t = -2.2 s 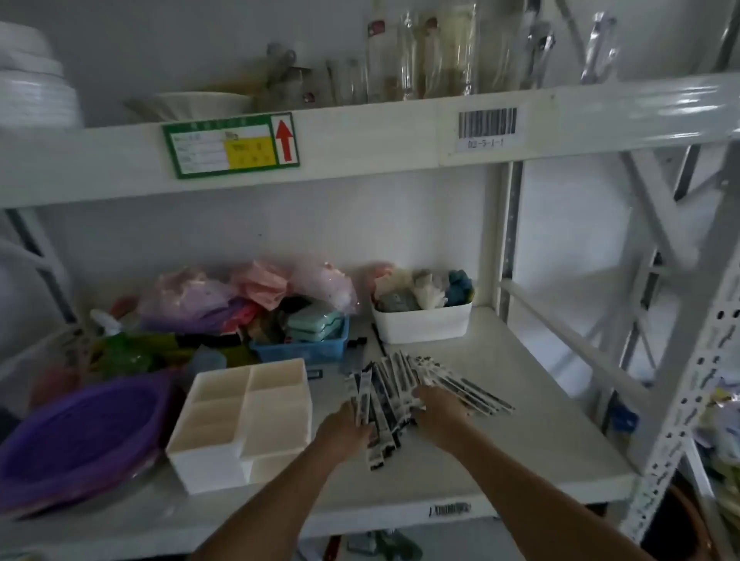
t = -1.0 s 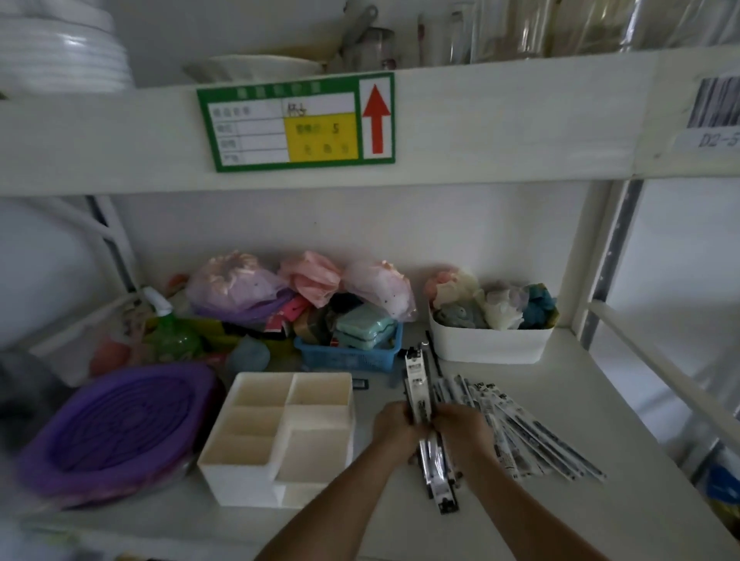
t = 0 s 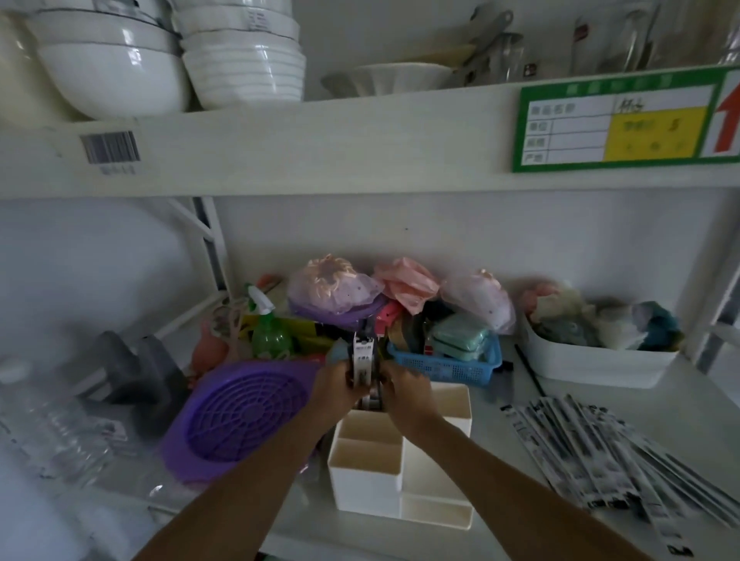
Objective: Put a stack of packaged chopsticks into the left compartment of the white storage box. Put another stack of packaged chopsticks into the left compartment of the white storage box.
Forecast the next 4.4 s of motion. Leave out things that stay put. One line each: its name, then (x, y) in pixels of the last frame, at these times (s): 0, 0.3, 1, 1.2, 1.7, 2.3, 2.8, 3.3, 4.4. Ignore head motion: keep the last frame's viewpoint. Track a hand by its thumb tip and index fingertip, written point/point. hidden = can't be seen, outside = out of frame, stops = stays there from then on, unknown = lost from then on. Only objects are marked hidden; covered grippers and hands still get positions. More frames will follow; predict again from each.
stack of packaged chopsticks: (365, 368) (369, 383) (354, 387) stops
stack of white packaged chopsticks: hidden hidden hidden (579, 455) (563, 442) (581, 455) (566, 438) (450, 341) (378, 375)
left hand: (373, 389)/(364, 370) (378, 401)/(366, 366) (541, 420)/(525, 361) (586, 465)/(555, 420) (568, 451)/(527, 454) (588, 473)/(576, 463) (578, 460)/(567, 445) (466, 366)/(453, 352) (382, 377)/(369, 371)
right hand: (387, 379)/(371, 369) (389, 395)/(380, 356) (556, 397)/(554, 369) (611, 456)/(600, 445) (590, 463)/(604, 452) (587, 468)/(598, 467) (578, 455)/(574, 456) (467, 365)/(463, 351) (388, 380)/(389, 380)

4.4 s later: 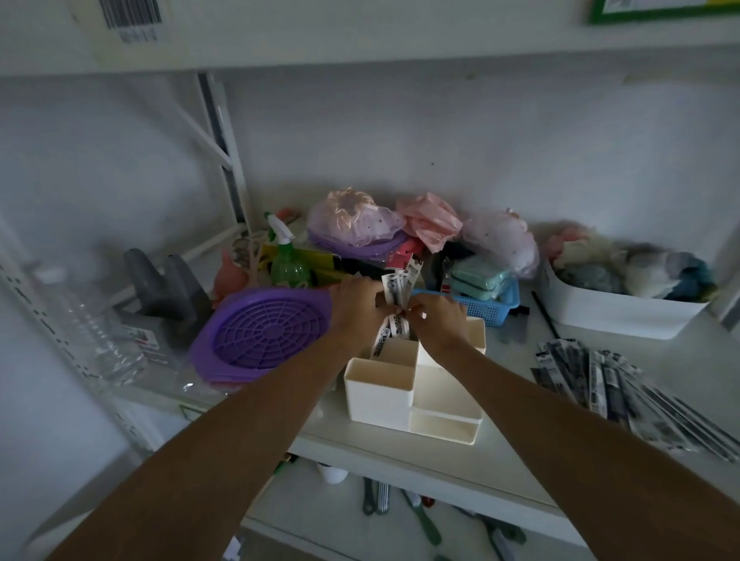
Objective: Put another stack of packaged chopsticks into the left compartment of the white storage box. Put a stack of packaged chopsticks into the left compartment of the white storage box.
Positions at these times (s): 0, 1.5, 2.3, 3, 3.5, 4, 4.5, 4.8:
stack of white packaged chopsticks: (395, 303) (384, 286) (400, 288) (400, 311) (396, 321) stops
stack of dark packaged chopsticks: hidden hidden hidden hidden hidden (575, 401) (565, 407) (564, 369)
left hand: (400, 304)/(387, 298) (392, 256)/(384, 252) (382, 286)/(378, 256) (395, 289)/(400, 269) (541, 324)/(552, 304) (605, 414)/(586, 401) (594, 424)/(578, 417) (582, 396)/(586, 387)
right hand: (406, 307)/(406, 309) (409, 303)/(401, 301) (451, 213)/(447, 208) (400, 294)/(396, 276) (591, 359)/(584, 351) (628, 420)/(601, 414) (607, 421)/(590, 408) (590, 383)/(584, 375)

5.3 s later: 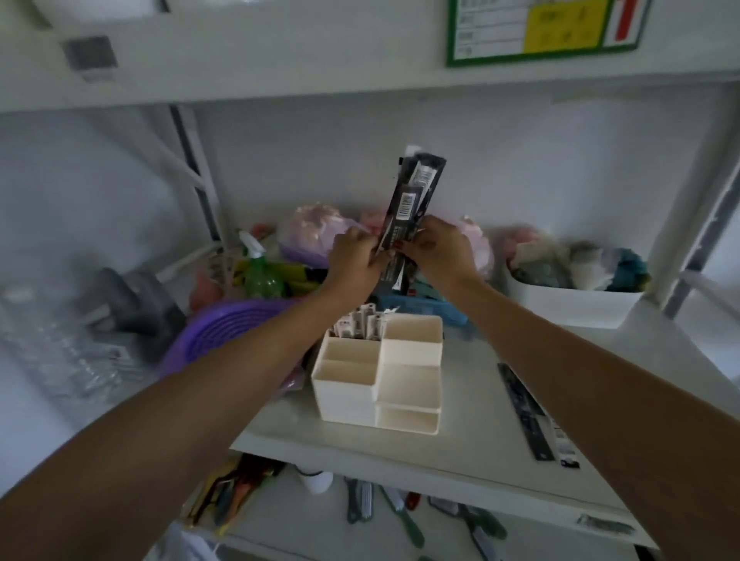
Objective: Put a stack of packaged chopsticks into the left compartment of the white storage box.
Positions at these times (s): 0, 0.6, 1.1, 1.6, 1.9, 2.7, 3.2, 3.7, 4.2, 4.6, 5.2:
stack of dark packaged chopsticks: (405, 222) (373, 276) (368, 302) (359, 299) (359, 299) (359, 299) (359, 299) (359, 299) (359, 299) hidden hidden
stack of white and gray packaged chopsticks: hidden hidden hidden hidden hidden (539, 396) (520, 395) (516, 365) (498, 300) (419, 228) (341, 252)
left hand: (388, 249)/(381, 250) (370, 301)/(363, 292) (371, 295)/(355, 236) (396, 307)/(388, 277) (385, 284)/(365, 268) (553, 415)/(541, 390) (528, 402)/(524, 399) (526, 380)/(524, 372) (494, 325)/(498, 316) (424, 266)/(421, 262) (352, 274)/(350, 282)
right hand: (395, 243)/(401, 234) (381, 285)/(380, 290) (384, 295)/(380, 305) (454, 315)/(443, 306) (548, 361)/(547, 352) (560, 406)/(573, 397) (524, 400)/(530, 395) (523, 394)/(517, 383) (496, 333)/(497, 317) (419, 272)/(423, 265) (371, 275)/(361, 271)

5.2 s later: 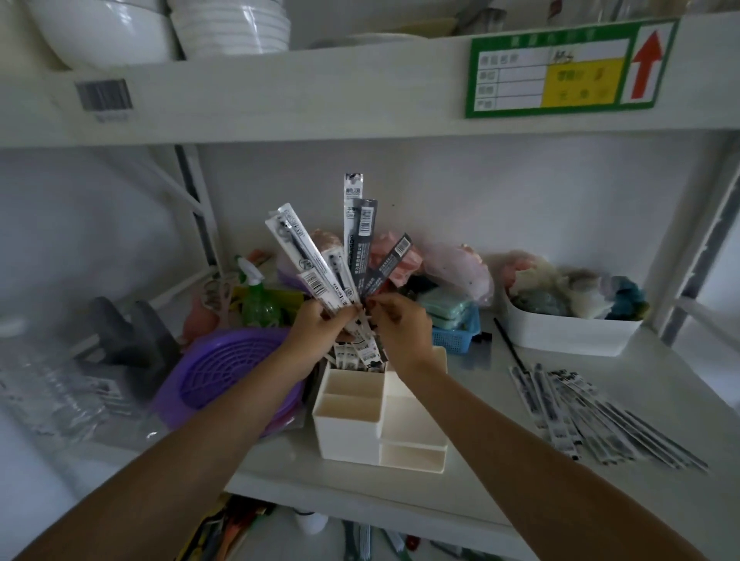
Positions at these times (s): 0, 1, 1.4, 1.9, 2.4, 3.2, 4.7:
stack of white and gray packaged chopsticks: (345, 283) (365, 272) (364, 301) (367, 319) (384, 341) hidden hidden
stack of white packaged chopsticks: hidden hidden hidden hidden hidden (553, 399) (390, 328)
left hand: (356, 306)/(354, 314) (372, 311)/(371, 308) (373, 338)/(357, 318) (377, 292)/(343, 237) (388, 312)/(392, 302) (422, 348)/(405, 321) (396, 297)/(337, 275)
right hand: (375, 307)/(365, 303) (351, 275)/(362, 253) (359, 311)/(363, 302) (358, 333)/(377, 325) (379, 347)/(401, 298) (570, 430)/(587, 411) (427, 371)/(417, 356)

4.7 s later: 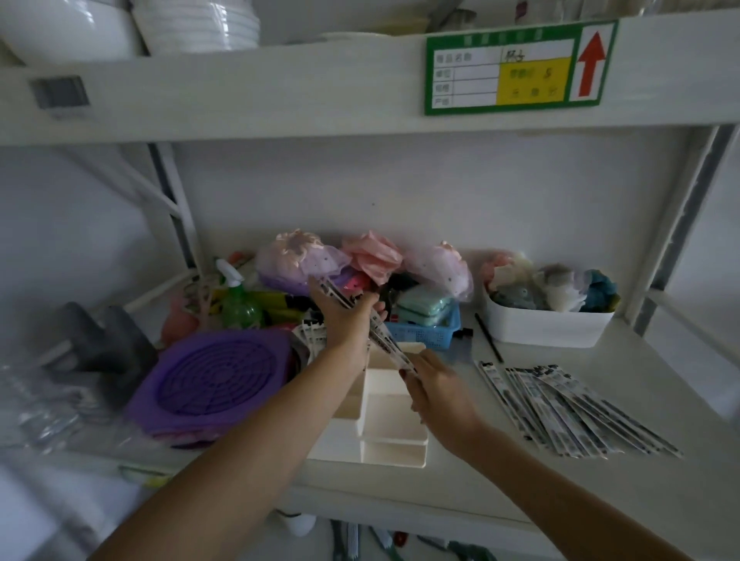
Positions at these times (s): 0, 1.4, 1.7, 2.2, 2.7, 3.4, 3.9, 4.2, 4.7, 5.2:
stack of white packaged chopsticks: (368, 325) (358, 320) (351, 318) (361, 325) (344, 343) (338, 362) (336, 380) stops
stack of white packaged chopsticks: hidden hidden hidden hidden hidden (536, 398) (536, 403) (554, 399) (484, 329) (375, 317)
left hand: (374, 294)/(316, 274) (366, 286)/(363, 263) (360, 287)/(359, 263) (372, 298)/(373, 278) (356, 316)/(359, 297) (345, 377)/(348, 342) (334, 327)/(331, 306) (324, 332)/(324, 310) (412, 331)/(419, 317) (388, 297)/(393, 299)
right hand: (405, 367)/(396, 352) (356, 331)/(359, 327) (383, 336)/(385, 312) (463, 364)/(457, 354) (507, 387)/(495, 382) (528, 404)/(525, 402) (537, 425)/(561, 411) (572, 429)/(565, 422) (491, 353)/(482, 344) (392, 351)/(381, 356)

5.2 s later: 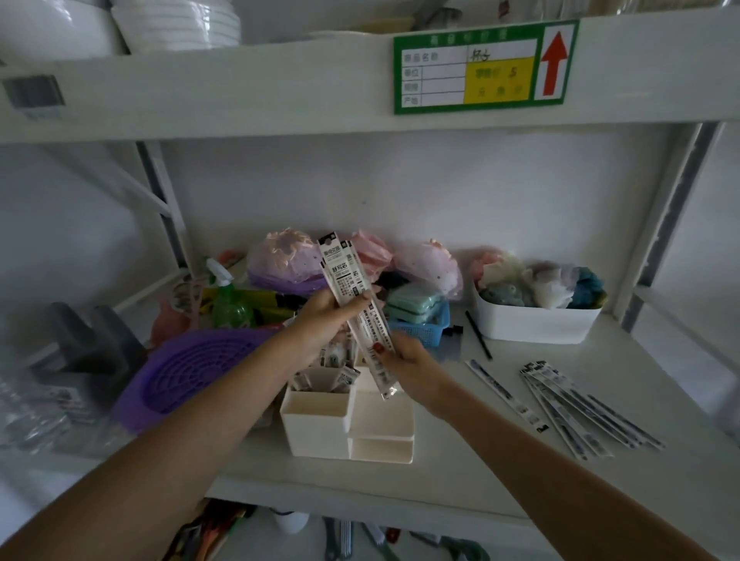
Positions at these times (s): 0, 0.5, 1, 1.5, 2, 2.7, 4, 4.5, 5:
stack of white packaged chopsticks: (358, 315) (298, 303) (304, 352) (318, 354) hidden hidden hidden hidden hidden
stack of white packaged chopsticks: (587, 408) (587, 408) (587, 408) (587, 408) (591, 402) (572, 391) (333, 283) (315, 322) (308, 350)
left hand: (372, 295)/(376, 297) (316, 294)/(316, 288) (321, 356)/(316, 340) (321, 345)/(306, 297) (361, 344)/(350, 323) (384, 332)/(364, 298) (334, 276)/(335, 249) (318, 323)/(316, 305) (318, 362)/(318, 350)
right hand: (377, 348)/(365, 354) (375, 328)/(375, 294) (408, 334)/(404, 312) (490, 402)/(486, 380) (542, 401)/(557, 377) (575, 405)/(585, 395) (342, 293)/(326, 284) (324, 333)/(322, 317) (312, 349)/(304, 306)

